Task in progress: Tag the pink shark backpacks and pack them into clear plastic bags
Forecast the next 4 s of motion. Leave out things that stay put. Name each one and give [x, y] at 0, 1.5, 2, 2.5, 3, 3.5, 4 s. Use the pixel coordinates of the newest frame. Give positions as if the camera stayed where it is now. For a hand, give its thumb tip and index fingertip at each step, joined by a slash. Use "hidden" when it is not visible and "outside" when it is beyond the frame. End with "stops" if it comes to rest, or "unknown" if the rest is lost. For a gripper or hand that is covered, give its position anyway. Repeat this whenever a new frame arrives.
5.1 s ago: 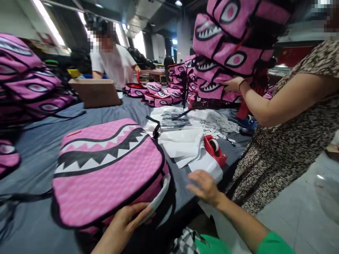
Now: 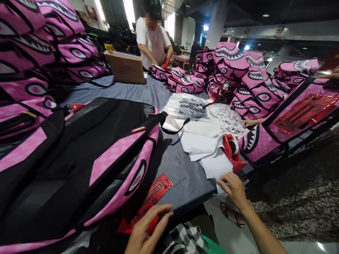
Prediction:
white tissue paper sheet: [217, 166] [164, 213] [152, 240] [134, 211] [116, 225] [114, 226] [139, 199]
left hand: [173, 213]/[175, 202] [121, 232]/[118, 233] [79, 249]/[121, 226] [135, 227]/[138, 226] [89, 241]/[106, 227] [99, 222]/[100, 218] [87, 241]/[94, 233]
right hand: [216, 181]/[218, 185] [165, 187]/[167, 189] [137, 237]/[156, 225] [105, 229]/[114, 209] [105, 227]/[108, 210] [88, 223]/[106, 217] [92, 245]/[96, 235]

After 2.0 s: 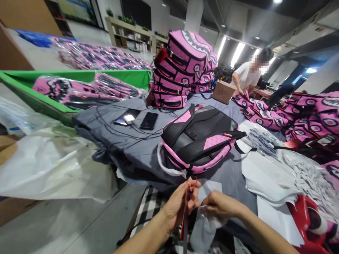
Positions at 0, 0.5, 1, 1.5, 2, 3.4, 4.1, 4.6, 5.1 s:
white tissue paper sheet: [207, 215] [200, 185] [191, 182] [191, 183] [211, 179] [212, 176] [209, 183] [208, 184] [207, 185]
piece of clear tape: hidden hidden hidden hidden hidden hidden hidden [327, 247] [313, 253]
left hand: [192, 178]/[198, 186] [197, 196]/[198, 196] [187, 178]/[186, 179] [188, 173]/[185, 171] [185, 178]/[183, 176] [187, 177]/[186, 174] [195, 180]/[191, 181] unknown
right hand: [201, 202]/[211, 209] [191, 179]/[194, 173] [191, 179]/[193, 171] [198, 169]/[198, 173] [188, 181]/[186, 178] [193, 174]/[191, 178] [219, 183]/[217, 184] [327, 239]/[323, 250] [306, 241]/outside

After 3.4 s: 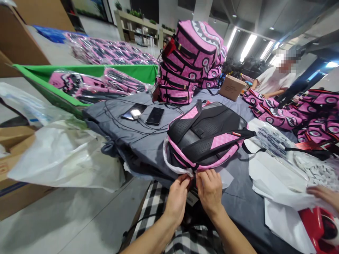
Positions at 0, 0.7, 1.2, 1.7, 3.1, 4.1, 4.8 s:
white tissue paper sheet: [220, 179] [210, 184] [208, 184] [206, 184] [202, 184] [214, 184] [215, 184]
piece of clear tape: hidden hidden outside outside [200, 177] hidden hidden
left hand: [193, 177]/[192, 173] [201, 180]/[196, 180] unknown
right hand: [199, 174]/[197, 177] [227, 185]/[224, 186] outside outside [202, 176]/[198, 175] [192, 173]/[192, 178] [187, 177]/[183, 170]

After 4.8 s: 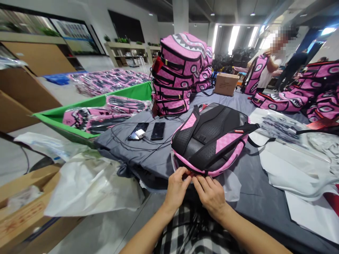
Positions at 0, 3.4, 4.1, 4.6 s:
pink shark backpack: [211, 140] [224, 130] [225, 140] [220, 156]
left hand: [189, 176]/[191, 178] [221, 97]/[213, 97] [227, 95]/[217, 104] [216, 115]/[216, 106]
right hand: [199, 184]/[193, 178] [202, 123]/[203, 119] [204, 153]/[205, 153] [258, 123]/[260, 130]

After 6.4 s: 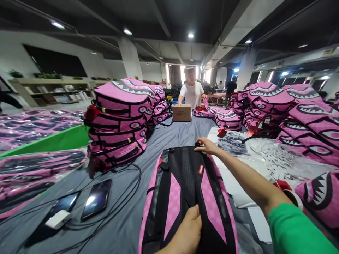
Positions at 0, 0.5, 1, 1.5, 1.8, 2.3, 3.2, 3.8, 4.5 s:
pink shark backpack: [186, 201] [186, 185] [185, 182] [186, 212] [186, 198] [186, 194] [182, 193] [183, 193] [188, 215]
left hand: [216, 210]/[220, 221] [164, 148]/[164, 153] [175, 150]/[176, 152] [174, 170]/[175, 169] [186, 158]/[180, 154] [191, 172]/[186, 164] [193, 189]/[193, 191] [188, 206]/[191, 189] [190, 226]/[190, 200]
right hand: [194, 150]/[196, 145] [192, 156]/[193, 148] [192, 159]/[191, 151] [192, 172]/[191, 166] [188, 160]/[192, 158] [199, 154]/[196, 148] [185, 194]/[182, 180] [181, 207]/[177, 203] [183, 229]/[179, 224]

